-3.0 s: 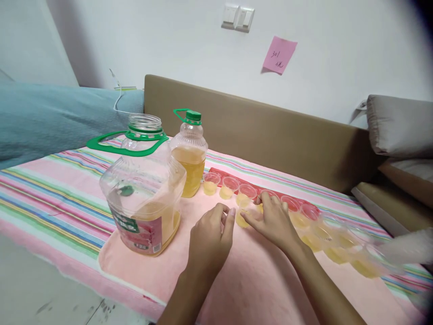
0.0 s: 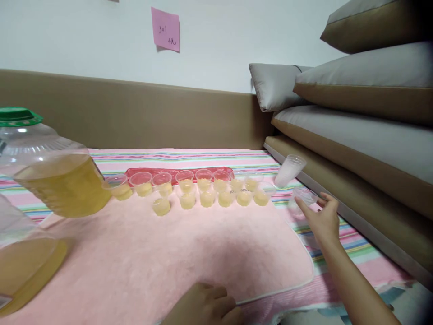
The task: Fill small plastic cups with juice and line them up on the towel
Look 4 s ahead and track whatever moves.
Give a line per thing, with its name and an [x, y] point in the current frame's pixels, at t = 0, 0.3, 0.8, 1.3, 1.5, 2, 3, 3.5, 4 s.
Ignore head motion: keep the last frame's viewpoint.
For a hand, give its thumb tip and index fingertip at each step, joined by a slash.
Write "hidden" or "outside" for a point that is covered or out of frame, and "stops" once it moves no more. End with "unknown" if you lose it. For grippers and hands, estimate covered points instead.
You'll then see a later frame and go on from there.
small clear plastic cup: [301, 205] [304, 203] [217, 227] [190, 238] [187, 238] [183, 235] [181, 246] stops
empty clear plastic cup stack: [304, 201] [308, 199] [215, 224] [187, 236] [184, 236] [181, 233] [274, 202] [299, 206] [298, 209]
left hand: outside outside [201, 257]/[183, 230] [190, 261]/[167, 225] [187, 258]/[168, 225] [180, 251]/[156, 222] [179, 258]/[168, 222] [181, 257]/[170, 218] [180, 258]/[169, 219]
right hand: [295, 197]/[319, 194] [300, 199]/[331, 191] [216, 239]/[241, 204] [189, 254]/[207, 216] [189, 251]/[204, 217] [195, 247]/[205, 218] [271, 202]/[302, 192] [295, 199]/[326, 199] [292, 201]/[323, 202]

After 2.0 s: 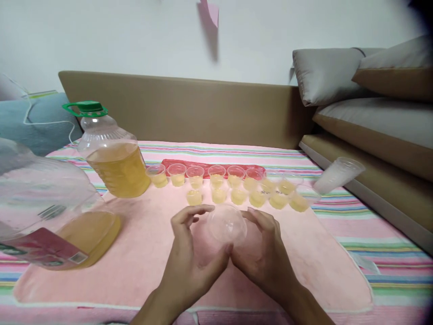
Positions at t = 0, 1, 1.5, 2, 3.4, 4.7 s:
small clear plastic cup: [227, 227] [220, 236] [223, 236] [223, 236] [228, 233] [225, 237]
empty clear plastic cup stack: [228, 224] [334, 207] [356, 215] [354, 219] stops
left hand: [223, 241]/[203, 210] [219, 247]/[208, 212] [221, 247]/[210, 207] [221, 248]/[210, 208] [185, 214]/[193, 214] unknown
right hand: [237, 240]/[250, 213] [322, 206]/[369, 199] [346, 207]/[394, 213] [341, 209]/[386, 215] [225, 241]/[239, 207] outside

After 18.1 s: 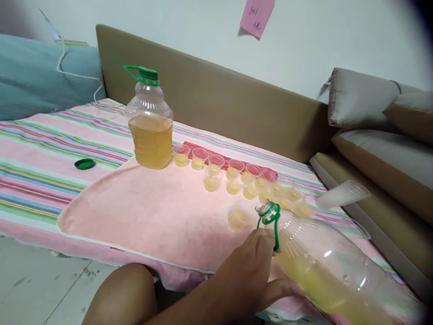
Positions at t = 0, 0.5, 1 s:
large open juice jug with green handle: [328, 266] outside [181, 258]
left hand: [313, 295]/[282, 254] [372, 324]/outside unknown

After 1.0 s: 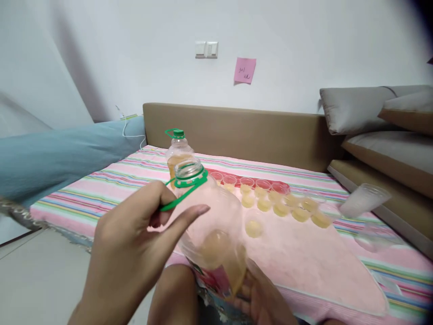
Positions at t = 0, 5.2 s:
large open juice jug with green handle: [210, 230] [149, 187]
right hand: [249, 255]/[227, 257] [212, 187]/[222, 179]

